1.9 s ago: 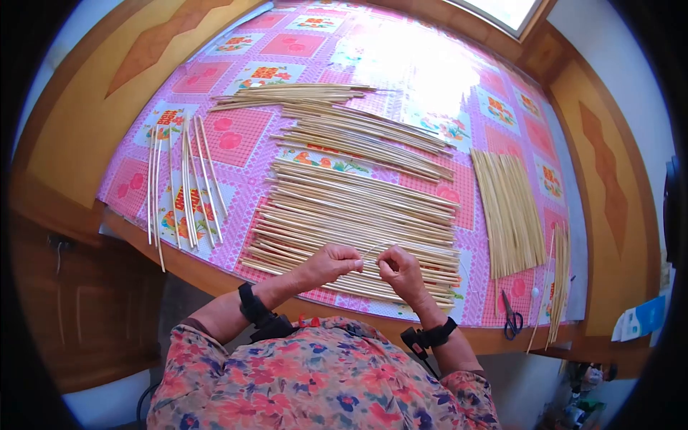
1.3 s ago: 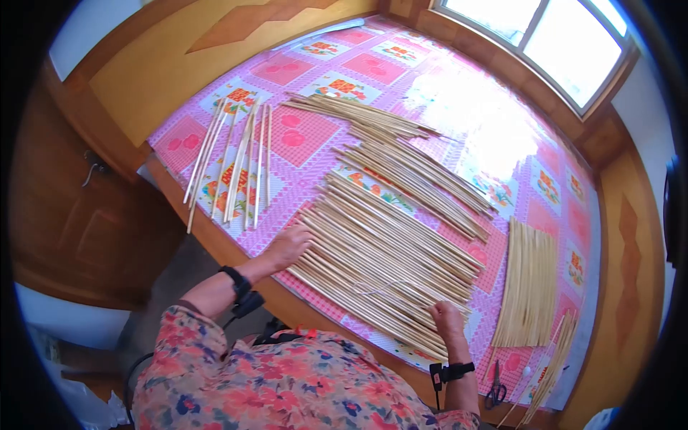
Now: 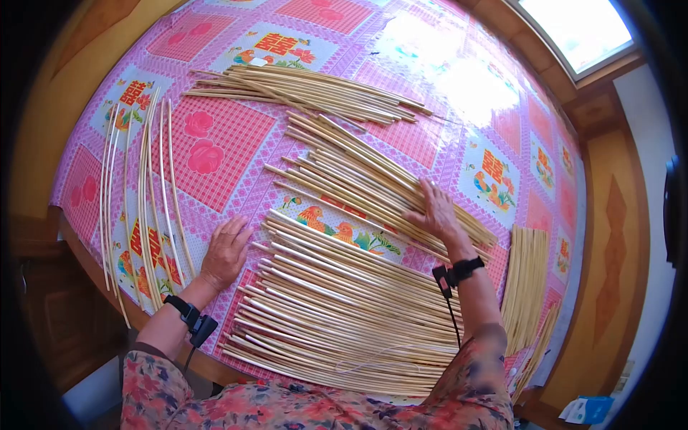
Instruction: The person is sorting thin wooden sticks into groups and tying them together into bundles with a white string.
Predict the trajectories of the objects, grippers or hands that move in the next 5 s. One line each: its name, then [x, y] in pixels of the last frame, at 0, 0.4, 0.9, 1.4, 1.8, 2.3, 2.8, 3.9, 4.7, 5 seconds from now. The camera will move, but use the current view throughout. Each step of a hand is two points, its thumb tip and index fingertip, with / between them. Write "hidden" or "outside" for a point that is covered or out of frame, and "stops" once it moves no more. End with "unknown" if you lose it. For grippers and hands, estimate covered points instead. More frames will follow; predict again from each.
bunch of loose wooden sticks: [376, 185] [347, 195] [243, 130] [213, 97] [235, 99] [219, 124] [173, 90] [126, 210] [128, 189] [120, 143]
left hand: [244, 246]/[248, 227] [250, 250]/[255, 230] [246, 252]/[247, 229] [240, 141]/[250, 143] [259, 129]/[269, 131] [267, 128]/[274, 131] [211, 74]/[222, 70] [118, 182]/[118, 180] [134, 204]/[121, 198] [119, 174]/[106, 158]
right hand: [406, 207]/[424, 172] [397, 235]/[410, 208] [361, 165]/[357, 154] [275, 128]/[275, 99] [309, 74]/[326, 64] [277, 154]/[290, 136] [218, 110]/[234, 92] [122, 196]/[136, 190] [128, 214]/[131, 213] [110, 184]/[111, 182]

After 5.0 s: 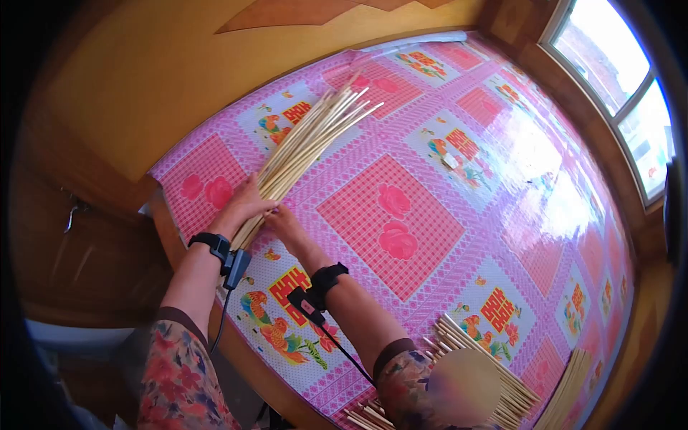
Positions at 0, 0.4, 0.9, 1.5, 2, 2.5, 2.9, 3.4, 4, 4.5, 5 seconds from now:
wide flat layer of wooden sticks: [489, 371] [489, 371] [475, 423] [468, 403] [500, 336] [512, 312] [510, 304] stops
left hand: [273, 200]/[256, 171] [270, 199]/[250, 160] [424, 409]/[451, 392] [464, 390]/[480, 369] [512, 323]/[522, 302] [507, 336]/[523, 318] [375, 368]/[384, 348] [379, 368]/[385, 348] [384, 370]/[388, 350] [381, 371]/[386, 351] [350, 322]/[352, 300]
right hand: [262, 208]/[259, 203] [379, 321]/[381, 302] outside outside/[476, 428] [506, 379]/[522, 368] [520, 378]/[536, 366] outside/[501, 424] outside/[500, 424] outside/[499, 423] [466, 421]/[479, 410] [465, 421]/[479, 411]

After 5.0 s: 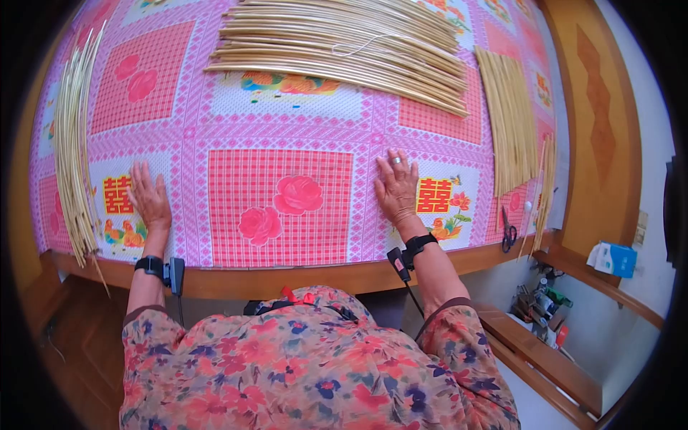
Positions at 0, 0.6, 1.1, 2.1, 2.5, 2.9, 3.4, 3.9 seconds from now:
left hand: [159, 174]/[143, 158] [158, 179]/[140, 163] [153, 181]/[137, 163] [155, 184]/[136, 166] [157, 188]/[136, 168] [158, 186]/[139, 167] [154, 185]/[138, 166] [176, 80]/[180, 54]
right hand: [377, 178]/[380, 156] [372, 165]/[379, 144] [280, 55]/[286, 25] [282, 63]/[271, 38] [277, 39]/[263, 20] [335, 33]/[330, 17] [394, 79]/[395, 64] [383, 84]/[383, 72]

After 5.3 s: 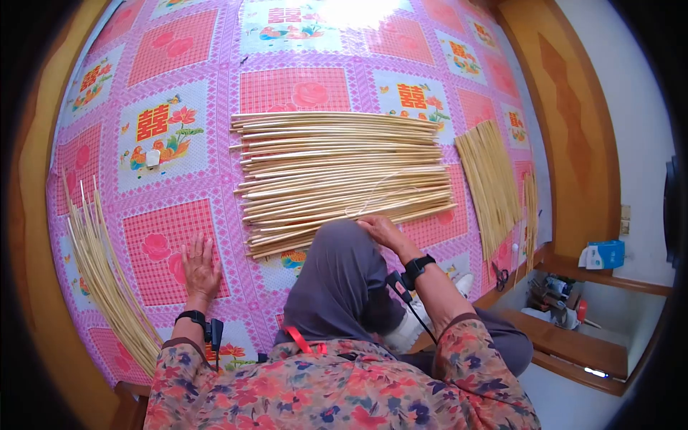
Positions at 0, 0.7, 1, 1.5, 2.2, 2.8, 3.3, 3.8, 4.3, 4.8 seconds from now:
white string: [378, 189] [378, 189] [378, 189] [378, 189] [378, 189] [379, 167] [509, 168] [542, 183] [496, 176] [315, 195]
wide flat layer of wooden sticks: [342, 175] [342, 175] [348, 169] [342, 168] [350, 158] stops
left hand: [217, 262]/[209, 238] [214, 211]/[213, 193] [297, 159]/[301, 129] [356, 150]/[351, 125] [352, 133]/[349, 110] [366, 167]/[366, 157] [454, 175]/[452, 177] [378, 171]/[378, 173] [259, 153]/[256, 153] [153, 189]/[150, 187]
right hand: [356, 219]/[354, 222] [370, 233]/[366, 222] [366, 239]/[364, 230] [364, 238]/[359, 226] [373, 216]/[375, 204] [414, 172]/[416, 173] [541, 145]/[530, 146] [620, 186]/[619, 178] [607, 195]/[604, 186] [456, 184]/[450, 188]

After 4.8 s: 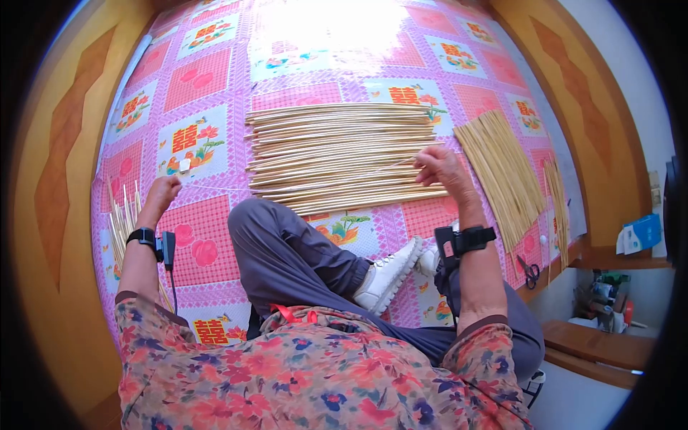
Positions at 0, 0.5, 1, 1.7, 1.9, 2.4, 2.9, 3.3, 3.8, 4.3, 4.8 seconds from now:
white string: [301, 172] [358, 177] [399, 179] [381, 152] [301, 168] [206, 111] [250, 181] [287, 181] [319, 182] [298, 165] [270, 155]
left hand: [184, 181]/[182, 180] [356, 181]/[362, 168] [415, 194]/[420, 179] [336, 147]/[334, 153] [322, 114]/[327, 121] [100, 73]/[114, 54] [98, 171]/[104, 166] [138, 194]/[143, 194] [180, 224]/[169, 212] [207, 265]/[193, 251] [208, 266]/[191, 252]
right hand: [425, 148]/[423, 155] [376, 181]/[377, 186] [412, 189]/[412, 191] [429, 154]/[425, 153] [349, 171]/[348, 154] [267, 152]/[260, 153] [409, 144]/[411, 148] [460, 123]/[458, 123] [421, 71]/[424, 70] [351, 64]/[352, 60] [315, 81]/[317, 77]

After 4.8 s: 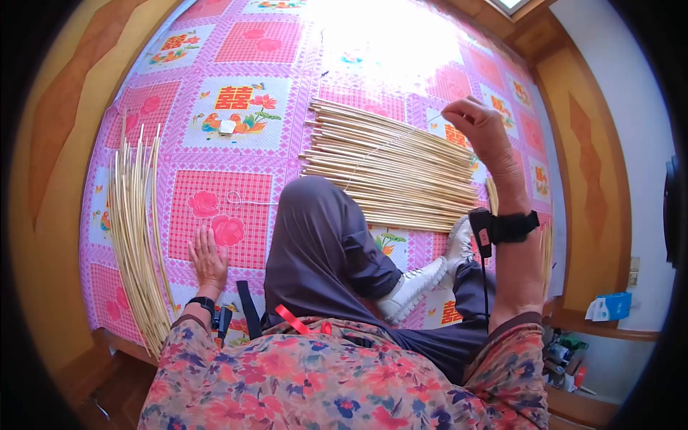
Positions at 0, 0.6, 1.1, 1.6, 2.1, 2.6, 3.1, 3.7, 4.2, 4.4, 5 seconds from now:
white string: [365, 159] [474, 185] [200, 269] [244, 254] [264, 223] [252, 215] [267, 215] [328, 234] [346, 261] [338, 271] [321, 306]
left hand: [223, 247]/[208, 227] [224, 244]/[208, 224] [224, 244]/[209, 224] [218, 239]/[209, 224] [218, 249]/[206, 238] [217, 248]/[192, 238] [223, 251]/[217, 255] [244, 262]/[238, 265] [259, 336]/[255, 334] [260, 347]/[254, 343] [302, 320]/[302, 295]
right hand: [446, 114]/[447, 110] [609, 128]/[600, 103] [425, 259]/[378, 224] [354, 285]/[351, 276] [323, 264]/[324, 260] [322, 230]/[324, 229] [338, 244]/[338, 241] [379, 256]/[383, 252] [407, 238]/[407, 234] [413, 243]/[411, 238] [382, 292]/[381, 286]

